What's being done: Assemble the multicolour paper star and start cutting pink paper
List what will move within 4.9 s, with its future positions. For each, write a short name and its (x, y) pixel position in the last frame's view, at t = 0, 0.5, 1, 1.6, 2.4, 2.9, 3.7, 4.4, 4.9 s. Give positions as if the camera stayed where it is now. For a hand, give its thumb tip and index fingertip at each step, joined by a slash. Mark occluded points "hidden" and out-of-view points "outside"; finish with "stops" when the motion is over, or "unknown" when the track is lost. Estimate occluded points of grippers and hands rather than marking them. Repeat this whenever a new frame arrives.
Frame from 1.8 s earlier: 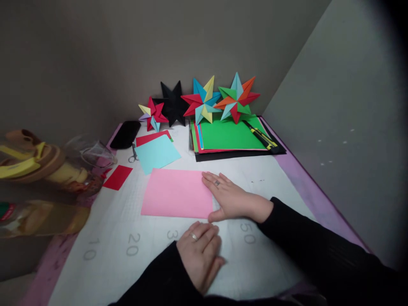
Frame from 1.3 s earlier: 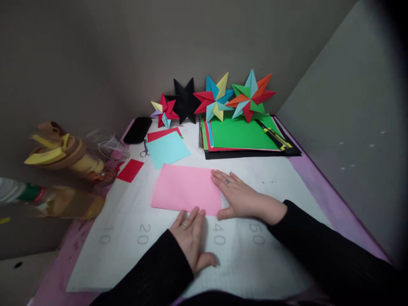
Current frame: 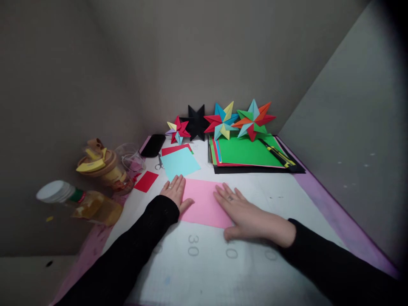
pink paper sheet: (201, 201) (203, 200) (200, 202) (198, 209) (209, 220) (209, 222) (209, 224) (210, 224) (205, 214)
left hand: (191, 197)/(184, 178) (183, 192)/(181, 179) (177, 191)/(174, 179) (174, 187)/(175, 189) (186, 204)/(186, 204) (189, 202)/(183, 206) (189, 202)/(183, 206) (190, 202)/(183, 207) (183, 191)/(178, 199)
right hand: (222, 237)/(213, 194) (216, 271)/(213, 219) (204, 192)/(207, 178) (205, 188)/(207, 192) (196, 193)/(191, 194) (193, 195)/(187, 196) (190, 198)/(184, 197) (191, 199)/(188, 201) (190, 203)/(181, 192)

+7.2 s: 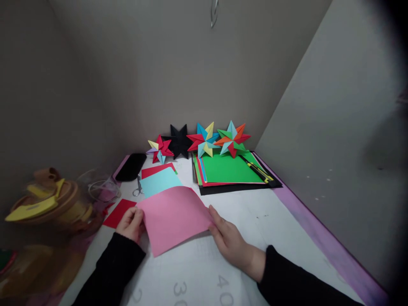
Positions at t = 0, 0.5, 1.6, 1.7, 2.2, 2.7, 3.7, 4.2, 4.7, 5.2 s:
pink paper sheet: (176, 218) (176, 217) (184, 220) (185, 221) (185, 217) (181, 211) (178, 205) stops
yellow and black utility knife: (258, 170) (258, 170) hidden hidden (260, 169) (253, 167) (228, 214) (229, 216) (228, 217) (230, 219)
left hand: (145, 209)/(141, 215) (160, 221)/(151, 205) (151, 227)/(154, 204) (159, 229)/(149, 200) (164, 231)/(163, 224) (161, 228)/(161, 227) (191, 250)/(193, 220) (198, 232)/(204, 211) (196, 226)/(202, 208) unknown
right hand: (213, 228)/(211, 207) (213, 226)/(210, 208) (213, 219)/(210, 207) (213, 220)/(209, 205) (241, 174)/(241, 168) (257, 173)/(259, 169) (243, 213)/(227, 207) (247, 218)/(227, 210) (245, 221)/(225, 212) (248, 223)/(227, 213)

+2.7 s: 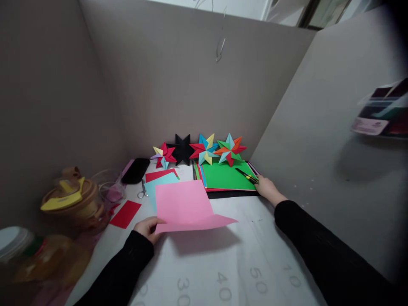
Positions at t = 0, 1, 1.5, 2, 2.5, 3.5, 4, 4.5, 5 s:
yellow and black utility knife: (249, 177) (229, 217) (228, 219) (227, 219) (229, 221) (228, 225) (227, 226) stops
left hand: (167, 228)/(167, 226) (194, 250)/(195, 223) (200, 234)/(205, 214) (198, 229)/(203, 212) unknown
right hand: (253, 182)/(254, 178) (240, 217)/(226, 211) (245, 221)/(226, 214) (243, 224)/(224, 216) (245, 226)/(226, 217) (244, 230)/(226, 221) (243, 234)/(224, 223) (242, 237)/(223, 225) (240, 230)/(221, 222)

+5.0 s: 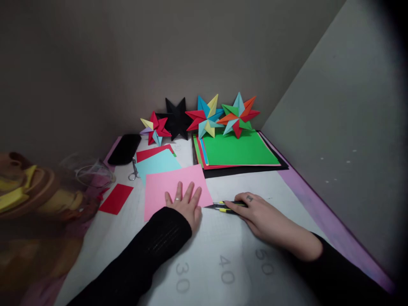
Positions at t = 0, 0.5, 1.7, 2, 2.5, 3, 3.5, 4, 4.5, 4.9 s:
pink paper sheet: (177, 190) (177, 191) (180, 204) stops
yellow and black utility knife: (226, 207) (227, 206) (228, 206) (228, 206) (226, 209) (221, 212) (219, 217) (208, 226) (196, 236) (162, 264)
left hand: (197, 207)/(199, 187) (157, 182)/(153, 168) (178, 201)/(189, 188) (178, 201)/(188, 188) (179, 201)/(189, 188) stops
right hand: (245, 211)/(223, 203) (244, 210)/(223, 202) (245, 208)/(223, 202) (246, 209)/(224, 203) (244, 212)/(223, 205) (241, 215)/(219, 208) (238, 219)/(216, 212) (228, 223)/(207, 217) (221, 233)/(199, 225) (193, 257)/(171, 248)

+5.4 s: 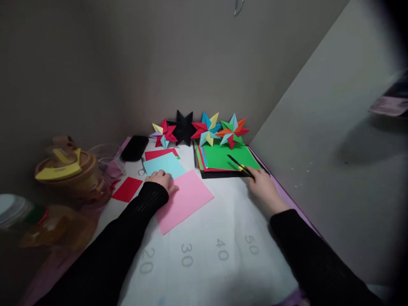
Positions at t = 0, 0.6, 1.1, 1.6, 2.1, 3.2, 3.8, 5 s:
pink paper sheet: (182, 199) (184, 194) (191, 192) (198, 186) (199, 192) (201, 204) (225, 203) (187, 206)
yellow and black utility knife: (245, 169) (250, 178) stops
left hand: (177, 186)/(171, 180) (172, 180)/(168, 183) (176, 180)/(170, 172) (176, 172)/(179, 170) (186, 180)/(184, 171) (191, 185)/(187, 189) (184, 192)/(204, 188) (178, 223)/(169, 239)
right hand: (249, 178)/(245, 167) (212, 190)/(209, 175) (220, 181)/(217, 180) (223, 186)/(217, 184) (219, 203)/(213, 192) (217, 186)/(215, 186) (246, 193)/(242, 188) (211, 209)/(216, 218)

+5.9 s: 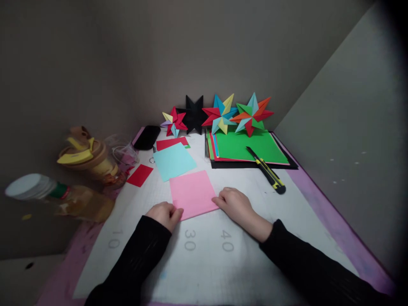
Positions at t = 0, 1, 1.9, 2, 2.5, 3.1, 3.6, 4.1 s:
left hand: (180, 208)/(173, 219) (191, 214)/(184, 212) (186, 194)/(182, 177) (187, 194)/(182, 178) (182, 197)/(181, 179) (184, 196)/(181, 178) stops
right hand: (214, 197)/(222, 206) (206, 226)/(201, 216) (192, 154)/(192, 153) (185, 145)/(187, 142) (180, 142)/(181, 137) (177, 140)/(178, 136) (177, 141)/(179, 136) (166, 137)/(168, 134)

